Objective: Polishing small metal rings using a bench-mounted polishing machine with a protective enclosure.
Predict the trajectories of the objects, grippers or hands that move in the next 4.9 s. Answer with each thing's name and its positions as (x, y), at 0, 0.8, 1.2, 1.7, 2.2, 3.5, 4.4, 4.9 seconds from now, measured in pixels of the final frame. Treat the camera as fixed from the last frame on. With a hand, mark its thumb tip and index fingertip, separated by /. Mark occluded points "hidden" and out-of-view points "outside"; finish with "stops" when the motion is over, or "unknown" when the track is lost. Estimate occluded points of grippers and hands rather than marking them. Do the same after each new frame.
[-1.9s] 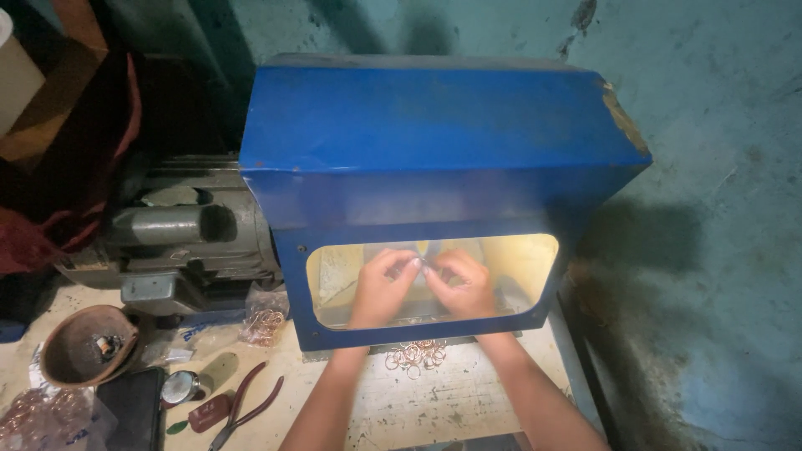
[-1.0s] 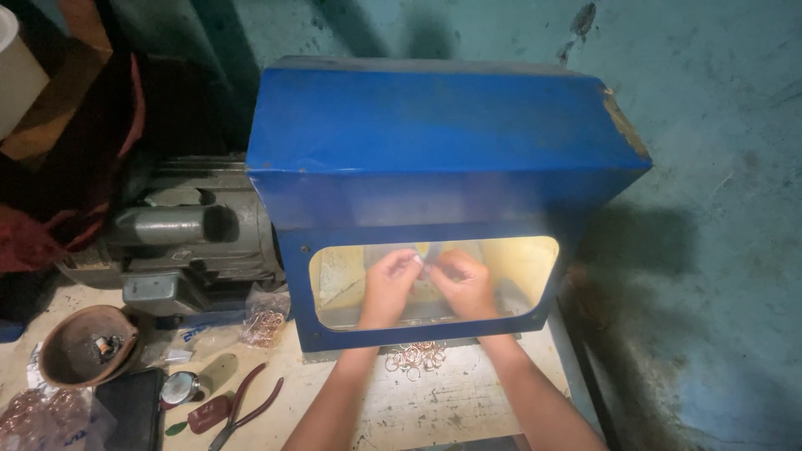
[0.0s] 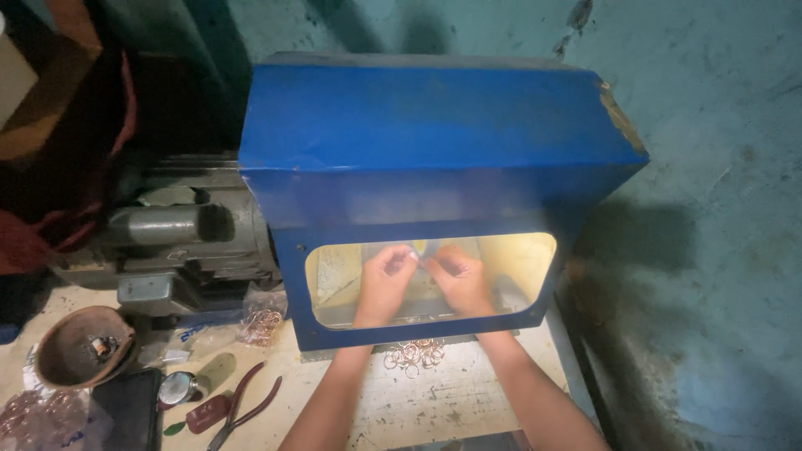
left hand: (415, 257)/(415, 252) (414, 262)/(417, 261) (412, 259)/(413, 257) (412, 260)/(411, 253) (413, 256)/(412, 249) (385, 249)/(384, 245) (409, 260)/(408, 258) (395, 257)/(399, 258)
right hand: (426, 260)/(428, 267) (414, 269)/(422, 270) (416, 261)/(424, 267) (415, 260)/(421, 264) (415, 259)/(420, 261) (401, 322)/(397, 316) (422, 277)/(428, 267) (456, 446)/(450, 426)

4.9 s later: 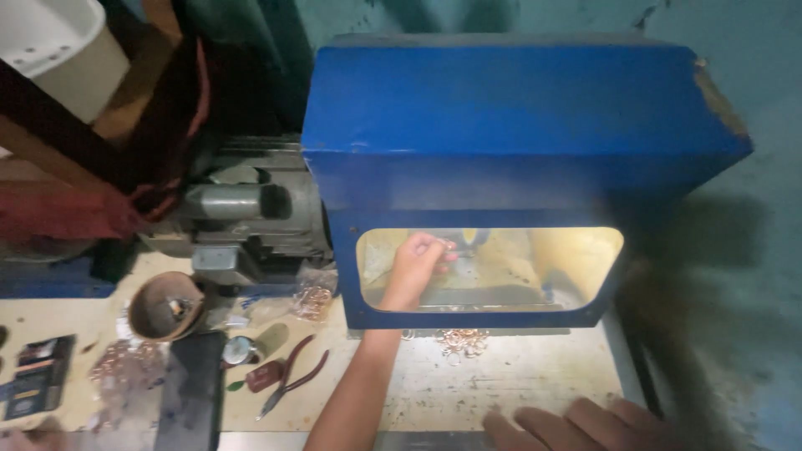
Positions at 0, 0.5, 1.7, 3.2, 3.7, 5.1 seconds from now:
left hand: (443, 245)/(447, 246) (445, 243)/(442, 243) (460, 250)/(456, 244) (460, 245)/(465, 242) (460, 251)/(463, 251) (458, 246)/(461, 243)

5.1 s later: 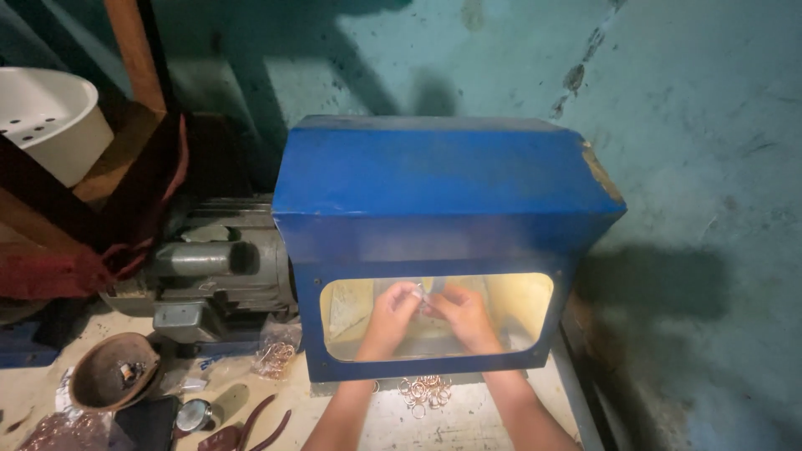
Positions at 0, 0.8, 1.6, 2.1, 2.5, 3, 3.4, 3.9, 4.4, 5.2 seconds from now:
small metal ring: (421, 292) (424, 295) (428, 298) (424, 298) (404, 283) (403, 289) (404, 287) hidden hidden hidden
left hand: (421, 292)/(424, 290) (422, 292)/(427, 291) (425, 296)/(429, 295) (425, 296)/(426, 295) (400, 284)/(401, 292) (402, 286)/(393, 287) (402, 287)/(400, 281) (411, 294)/(410, 283) (424, 300)/(422, 291) (419, 290)/(427, 288)
right hand: (427, 296)/(429, 293) (428, 294)/(429, 294) (433, 296)/(435, 297) (428, 298)/(430, 301) (430, 347)/(417, 325) (432, 334)/(432, 326) (427, 297)/(447, 286) (420, 355)/(420, 355) (426, 302)/(429, 298) (426, 297)/(423, 299)

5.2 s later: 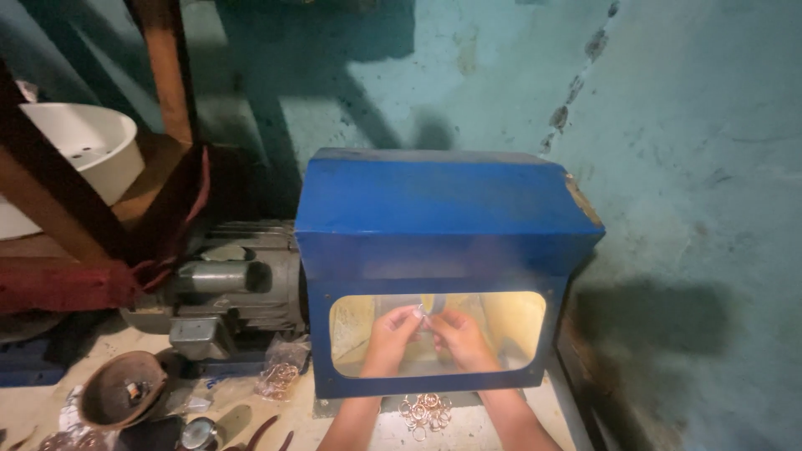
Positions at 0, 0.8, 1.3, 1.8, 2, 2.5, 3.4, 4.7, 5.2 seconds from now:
left hand: (420, 311)/(427, 310) (426, 316)/(430, 310) (422, 316)/(425, 311) (425, 315)/(429, 308) (423, 310)/(429, 311) (419, 311)/(424, 313) (421, 321)/(425, 327) (424, 319)/(428, 318) (428, 324)/(431, 328)

